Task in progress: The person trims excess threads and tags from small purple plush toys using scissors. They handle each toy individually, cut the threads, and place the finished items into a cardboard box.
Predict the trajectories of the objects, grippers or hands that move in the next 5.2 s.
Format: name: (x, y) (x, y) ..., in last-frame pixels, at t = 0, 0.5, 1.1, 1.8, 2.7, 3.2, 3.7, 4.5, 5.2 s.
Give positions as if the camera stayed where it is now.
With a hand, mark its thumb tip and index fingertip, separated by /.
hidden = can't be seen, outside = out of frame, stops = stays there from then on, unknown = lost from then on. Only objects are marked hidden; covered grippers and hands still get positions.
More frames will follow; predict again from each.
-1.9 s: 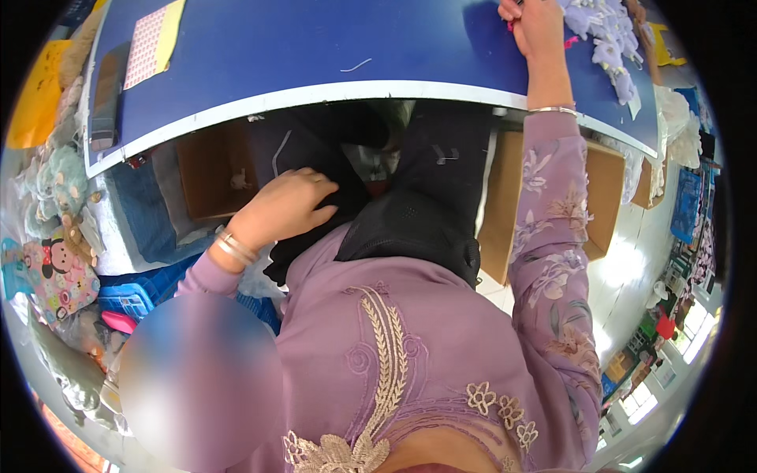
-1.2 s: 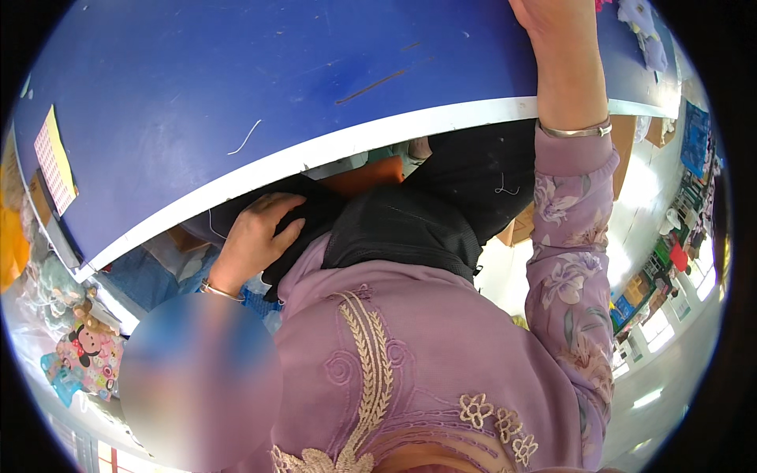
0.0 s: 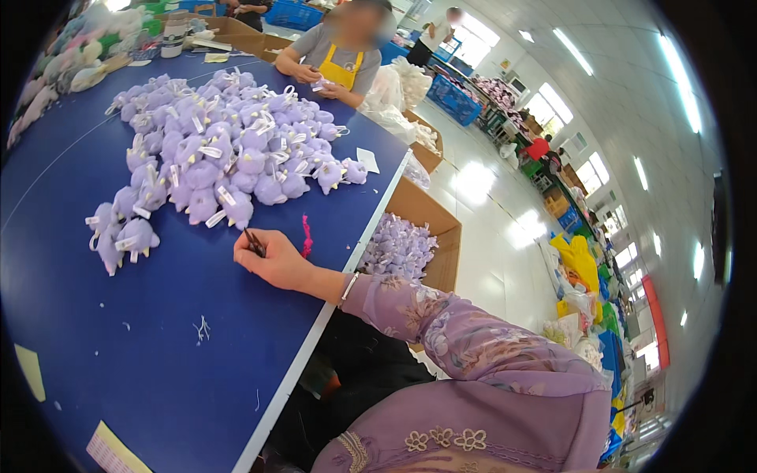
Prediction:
black thread snips with pink cord: (254, 244) (255, 238) (572, 172) (350, 217) (191, 227) (204, 213) hidden hidden hidden
small purple plush toy: hidden hidden hidden (252, 443) (177, 277) (178, 268) (166, 270) (167, 286) (160, 277)
left hand: (232, 379)/(226, 378) (236, 378)/(229, 376) (234, 380)/(224, 375) (265, 439)/(250, 431) (161, 269)/(161, 253) (161, 267)/(162, 245) (149, 272)/(154, 247) (145, 267)/(152, 256) (165, 279)/(148, 257)
right hand: (237, 257)/(243, 261) (239, 251)/(239, 247) (536, 149)/(565, 118) (329, 229)/(324, 223) (178, 242)/(180, 259) (187, 229)/(189, 240) (178, 278)/(175, 256) (176, 289)/(162, 270) (171, 261)/(172, 265)

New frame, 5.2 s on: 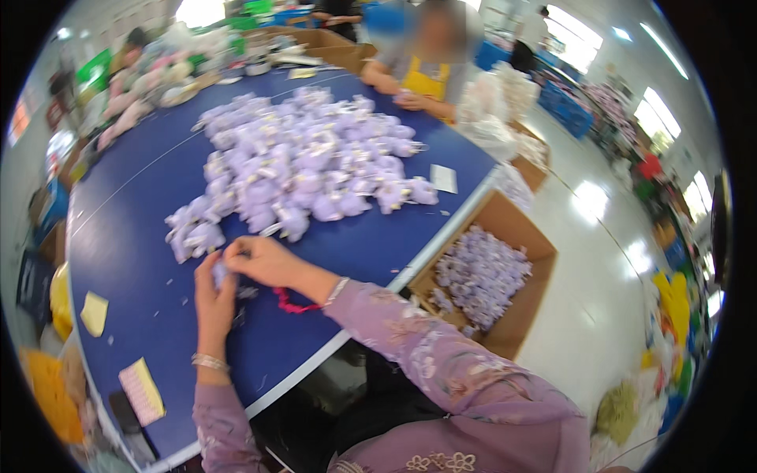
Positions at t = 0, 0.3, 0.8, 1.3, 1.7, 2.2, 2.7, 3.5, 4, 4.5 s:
black thread snips with pink cord: hidden (248, 254) (248, 257) (252, 265) (237, 259) (259, 218) (445, 110) (471, 109) (461, 108) hidden
left hand: (226, 275)/(215, 255) (221, 268)/(215, 254) (225, 266)/(221, 260) (234, 270)/(224, 262) (212, 269)/(215, 262) (198, 273)/(201, 268) (207, 275)/(210, 270) (205, 276)/(208, 271) (217, 268)/(219, 262) (203, 261)/(211, 256)
right hand: (229, 262)/(231, 265) (231, 264)/(238, 263) (234, 270)/(241, 272) (246, 276)/(241, 276) (234, 275)/(236, 284) (252, 239)/(245, 243) (425, 117)/(436, 102) (455, 114)/(465, 99) (441, 116)/(452, 98) (248, 234)/(243, 219)

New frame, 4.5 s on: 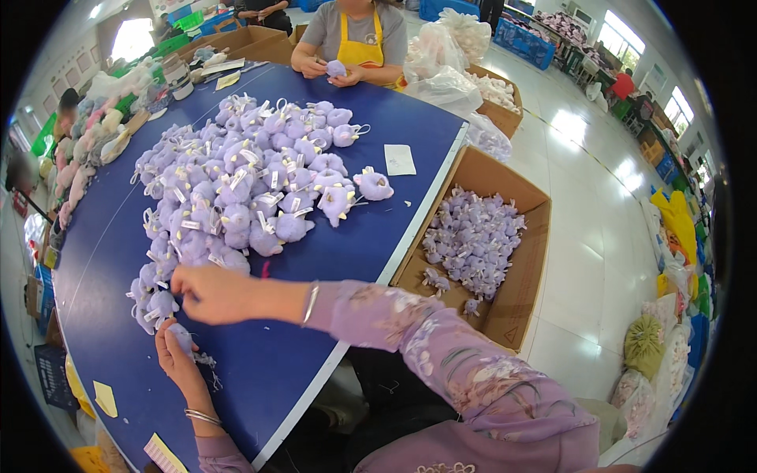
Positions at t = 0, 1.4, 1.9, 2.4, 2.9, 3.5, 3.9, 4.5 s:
black thread snips with pink cord: hidden (187, 337) (210, 312) (206, 332) (200, 324) (234, 298) (290, 255) (218, 260)
small purple plush toy: (181, 339) (191, 355) (181, 329) (173, 327) (177, 323) (202, 294) (506, 259) hidden
small purple plush toy: (161, 305) (161, 305) (161, 305) (161, 305) (161, 305) (161, 305) (161, 305) (174, 296)
left hand: (167, 334)/(173, 324) (196, 339)/(197, 340) (174, 333)/(183, 332) (176, 334)/(184, 337) (185, 335)/(190, 335) (182, 342)/(194, 349) (196, 332)/(192, 319) (168, 278)/(148, 265)
right hand: (190, 302)/(181, 287) (189, 343)/(192, 334) (190, 293)/(207, 320) (191, 324)/(216, 341) (187, 311)/(212, 328) (222, 286)/(221, 292) (284, 226)/(268, 261) (211, 271)/(222, 279)

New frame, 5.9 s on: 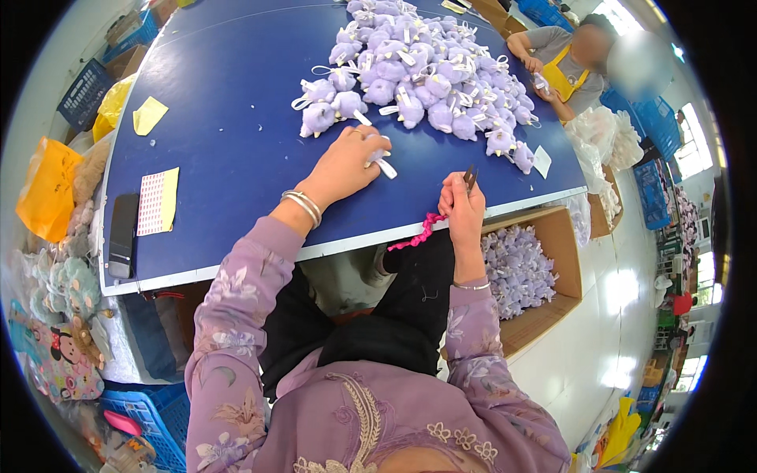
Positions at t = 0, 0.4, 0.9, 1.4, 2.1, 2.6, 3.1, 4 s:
black thread snips with pink cord: (468, 182) (428, 174) (421, 175) (420, 177) (441, 185) (410, 165) (436, 164) (482, 179)
small purple plush toy: (374, 155) (381, 157) (398, 167) (390, 177) hidden hidden hidden hidden
small purple plush toy: (318, 91) (318, 91) (318, 91) (318, 91) (357, 137) (371, 146) (396, 154) (575, 207)
left hand: (375, 163)/(389, 145) (371, 133)/(395, 146) (385, 147)/(403, 152) (379, 139)/(401, 159) (360, 130)/(366, 123) (366, 130)/(383, 135) (386, 147)/(399, 137) (337, 124)/(340, 99)
right hand: (457, 173)/(446, 183) (419, 172)/(405, 171) (390, 172)/(392, 180) (392, 180)/(387, 182) (416, 188)/(412, 180) (376, 168)/(389, 150) (412, 160)/(408, 164) (472, 167)/(457, 159)

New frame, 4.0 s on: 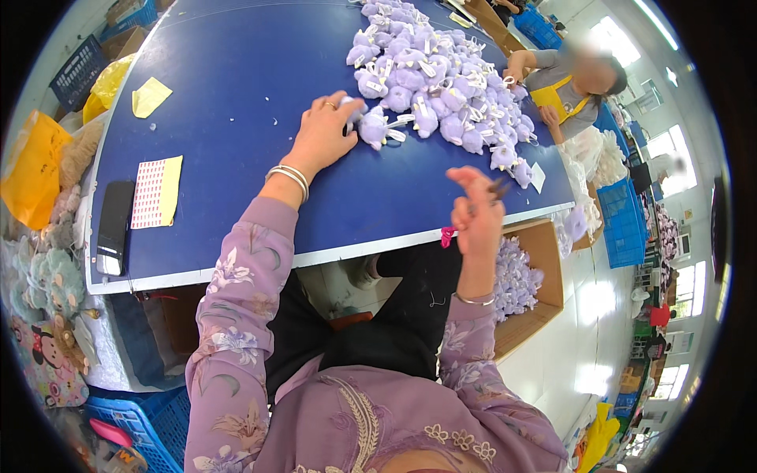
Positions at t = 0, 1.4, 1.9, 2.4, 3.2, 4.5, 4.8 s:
black thread snips with pink cord: (493, 192) (520, 202) (445, 177) (443, 175) (444, 180) (454, 177) (454, 176)
small purple plush toy: (350, 111) (587, 206) hidden hidden hidden hidden hidden
small purple plush toy: (375, 128) (386, 134) (411, 149) (425, 163) (430, 166) (435, 173) (434, 172)
left hand: (352, 126)/(357, 101) (386, 138)/(385, 108) (409, 172)/(418, 125) (413, 183)/(422, 139) (422, 172)/(431, 157) (421, 162)/(422, 171) (419, 163)/(423, 170)
right hand: (485, 180)/(470, 172) (535, 184)/(510, 158) (424, 170)/(423, 163) (426, 171)/(419, 166) (425, 180)/(425, 159) (434, 173)/(430, 163) (436, 174)/(432, 163)

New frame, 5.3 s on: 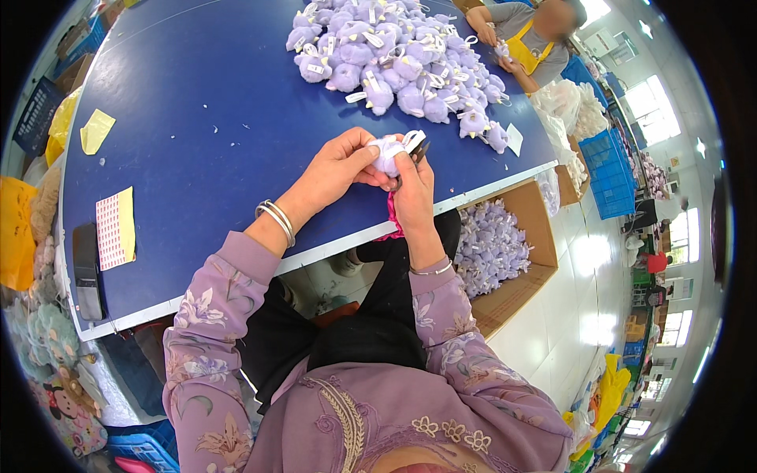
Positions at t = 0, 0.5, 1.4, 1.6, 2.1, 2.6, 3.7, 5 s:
black thread snips with pink cord: (418, 151) (418, 151) (409, 171) (404, 169) (492, 147) (498, 139) (502, 159) (389, 97)
small purple plush toy: (388, 155) (388, 154) (380, 139) (381, 139) (454, 135) (485, 136) (490, 66) hidden
left hand: (375, 146)/(382, 152) (374, 143)/(382, 151) (364, 133)/(369, 142) (364, 134)/(368, 141) (442, 128)/(441, 137) (483, 125)/(479, 132) (492, 55)/(481, 58) (322, 109)/(316, 103)
right hand: (400, 150)/(390, 140) (406, 149)/(389, 136) (425, 156)/(393, 167) (419, 155)/(390, 168) (471, 140)/(473, 135) (495, 140)/(495, 133) (493, 151)/(493, 153) (364, 99)/(368, 89)

